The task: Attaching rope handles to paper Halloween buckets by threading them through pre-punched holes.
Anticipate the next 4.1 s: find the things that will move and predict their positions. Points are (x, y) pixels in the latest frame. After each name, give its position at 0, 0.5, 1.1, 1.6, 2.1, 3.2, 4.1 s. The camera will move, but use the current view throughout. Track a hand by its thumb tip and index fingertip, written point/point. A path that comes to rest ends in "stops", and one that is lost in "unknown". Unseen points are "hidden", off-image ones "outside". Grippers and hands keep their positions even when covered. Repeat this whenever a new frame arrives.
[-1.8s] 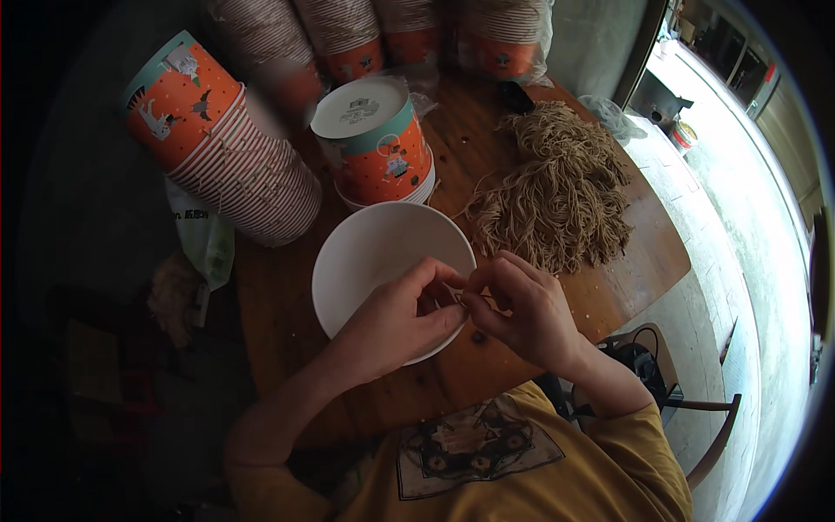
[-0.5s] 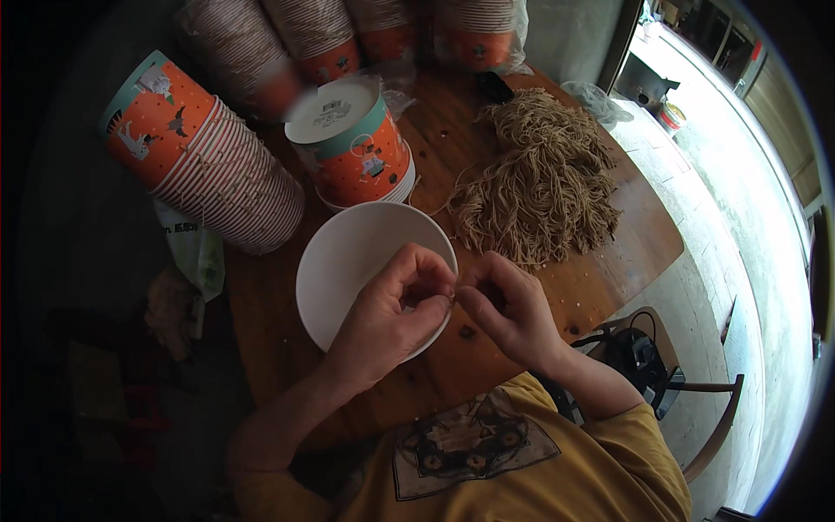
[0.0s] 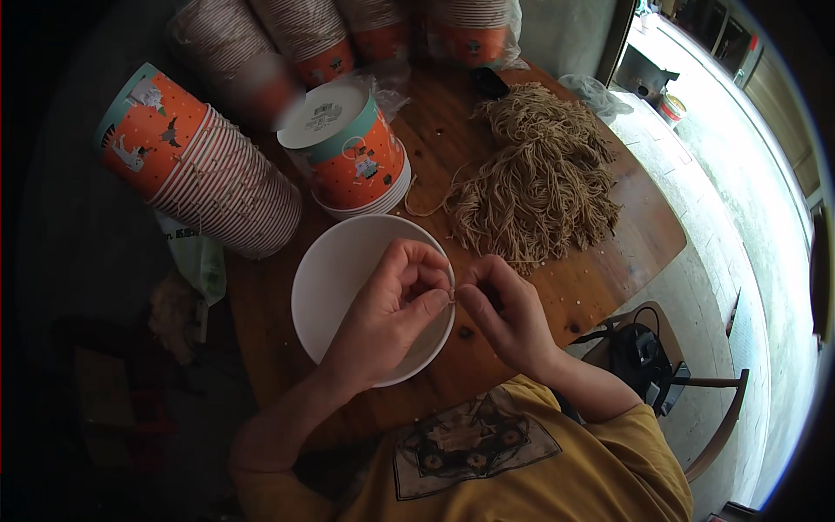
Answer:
orange paper Halloween bucket: (372, 298) (378, 277) (376, 287) (383, 282) (378, 281) (371, 277) (378, 264)
piece of twine rope: (451, 298) (455, 298) (454, 288) (465, 293) (459, 295) (446, 300) (441, 329)
left hand: (446, 294)/(444, 266) (445, 299)/(437, 272) (450, 289)/(437, 262) (455, 293)/(445, 268) (450, 304)/(451, 270) (431, 283)/(433, 268) (414, 348)/(429, 294)
right hand: (459, 296)/(467, 289) (461, 301)/(467, 291) (469, 298)/(470, 288) (477, 294)/(469, 288) (471, 292)/(469, 289) (469, 326)/(474, 322) (472, 336)/(470, 318)

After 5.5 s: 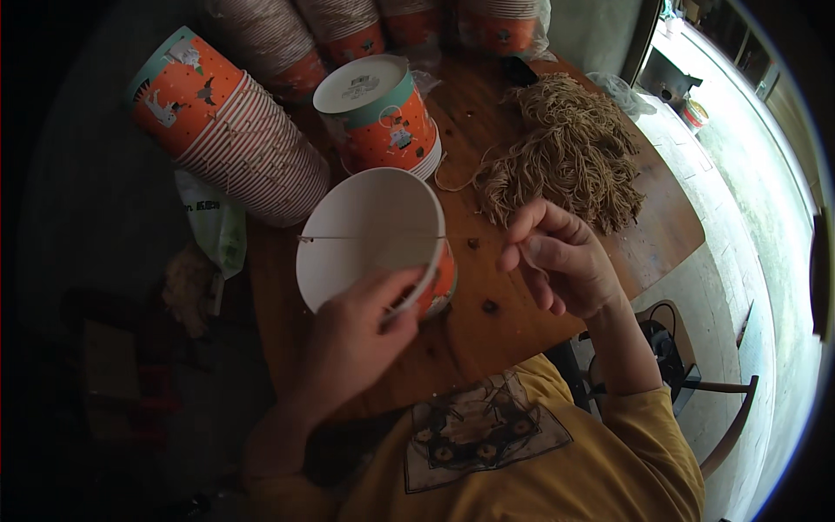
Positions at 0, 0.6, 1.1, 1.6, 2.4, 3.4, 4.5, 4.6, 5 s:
orange paper Halloween bucket: (378, 245) (375, 251) (399, 241) (412, 230) (415, 229) (417, 229) stops
piece of twine rope: (424, 238) (426, 242) (428, 253) (440, 253) (447, 246) (454, 238) (456, 230) (455, 231) (462, 228)
left hand: (411, 309)/(418, 270) (356, 295)/(363, 242) (392, 314)/(406, 266) (408, 299)/(421, 252) (420, 296)/(429, 245) (433, 300)/(441, 244) (436, 300)/(444, 232) (441, 301)/(448, 232) (454, 300)/(461, 237)
right hand: (529, 242)/(511, 236) (518, 268)/(502, 259) (504, 262)/(498, 263) (466, 300)/(464, 295) (475, 296)/(476, 289) (496, 274)/(503, 271) (488, 273)/(496, 268) (491, 272)/(490, 267) (497, 276)/(512, 271)

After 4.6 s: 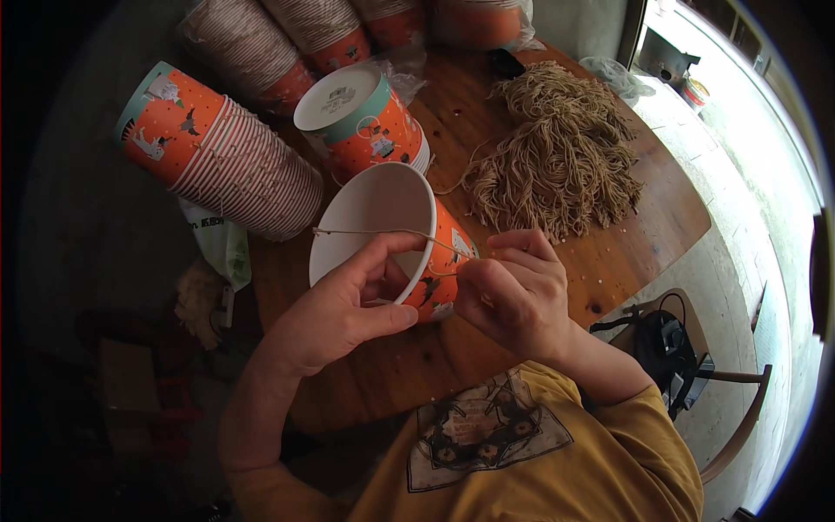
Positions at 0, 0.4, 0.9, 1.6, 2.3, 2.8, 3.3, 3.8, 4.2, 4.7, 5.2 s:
orange paper Halloween bucket: (394, 241) (399, 240) (401, 237) (401, 229) (398, 228) (395, 230) (395, 229) (395, 230) (397, 256) (401, 259) (400, 262)
piece of twine rope: (433, 240) (441, 236) (445, 231) (445, 207) (440, 205) (433, 200) (436, 192) (440, 192) (449, 197) (447, 210) (457, 252)
left hand: (419, 312)/(427, 241) (434, 311)/(440, 245) (439, 306)/(442, 240) (439, 291)/(442, 280) (431, 295)/(432, 289) (415, 285)/(423, 264) (421, 285)/(414, 250) (426, 285)/(421, 242) (453, 248)/(455, 246) (467, 259)/(463, 253) (435, 255)/(427, 254)
right hand: (473, 278)/(470, 275) (482, 282)/(494, 276) (474, 288)/(480, 279) (474, 301)/(477, 288) (463, 285)/(459, 275) (462, 253)/(471, 248) (456, 247)/(461, 241) (451, 255)/(455, 248) (470, 258)/(477, 247) (481, 261)/(490, 250) (508, 266)/(511, 254)

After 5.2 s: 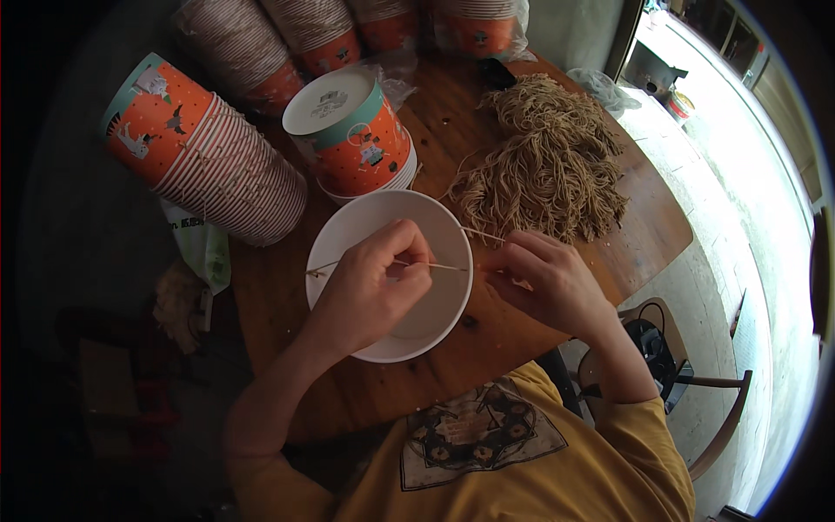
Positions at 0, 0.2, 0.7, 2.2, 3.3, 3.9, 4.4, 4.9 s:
piece of twine rope: (446, 266) (446, 263) (436, 289) (458, 285) (344, 269) (344, 268) (434, 289) (388, 271)
left hand: (424, 269)/(416, 268) (435, 256)/(436, 264) (469, 299)/(478, 293) (470, 302)/(468, 281) (458, 309)/(443, 273) (451, 309)/(437, 278) (421, 300)/(426, 275) (447, 313)/(449, 295)
right hand: (496, 280)/(499, 269) (483, 313)/(483, 300) (463, 303)/(464, 285) (482, 284)/(466, 264) (490, 304)/(486, 297) (471, 317)/(479, 297) (469, 313)/(475, 297) (479, 317)/(483, 303)

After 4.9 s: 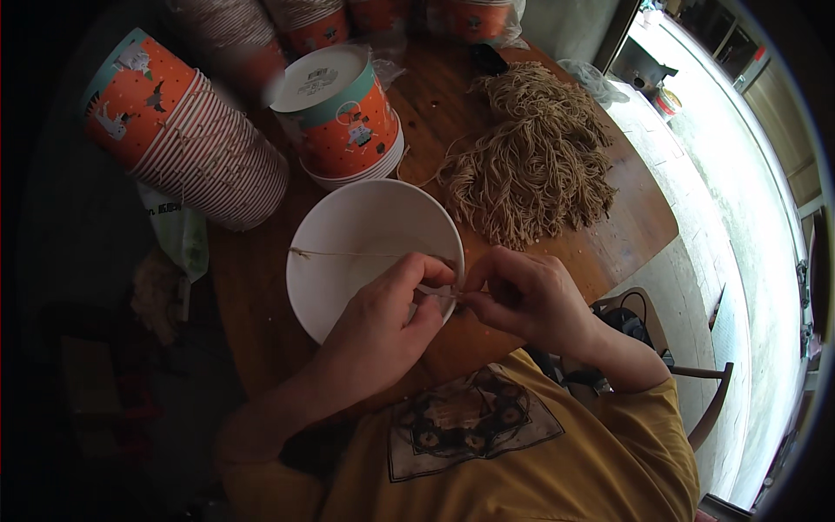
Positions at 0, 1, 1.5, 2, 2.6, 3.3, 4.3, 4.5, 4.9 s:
orange paper Halloween bucket: (374, 266) (379, 270) (382, 271) (389, 267) (387, 269) (385, 271) (392, 279) stops
piece of twine rope: (378, 256) (355, 262) (369, 265) (361, 258) (358, 259) (360, 261) (366, 276) stops
left hand: (440, 300)/(442, 281) (446, 305)/(450, 294) (452, 304)/(449, 295) (460, 296)/(453, 262) (455, 298)/(443, 246) (456, 303)/(450, 256) (463, 302)/(457, 265) (469, 305)/(463, 266) (464, 302)/(451, 267)

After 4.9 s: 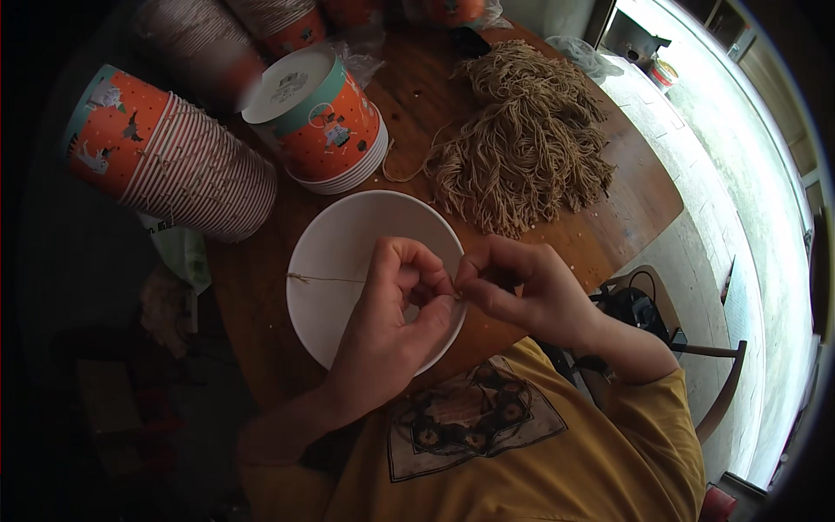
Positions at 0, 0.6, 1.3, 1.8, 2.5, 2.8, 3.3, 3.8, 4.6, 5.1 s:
left hand: (450, 300)/(434, 264) (455, 304)/(437, 270) (451, 304)/(435, 272) (450, 302)/(436, 268) (452, 304)/(438, 272) (455, 307)/(439, 272) (451, 305)/(439, 274) (441, 313)/(423, 288) (444, 310)/(426, 283) (461, 310)/(446, 285)
right hand: (470, 296)/(467, 280) (471, 304)/(475, 292) (470, 300)/(472, 291) (487, 282)/(488, 273) (477, 324)/(471, 295) (474, 314)/(475, 300) (481, 299)/(476, 292) (498, 296)/(491, 284) (505, 293)/(493, 280) (481, 297)/(483, 297)

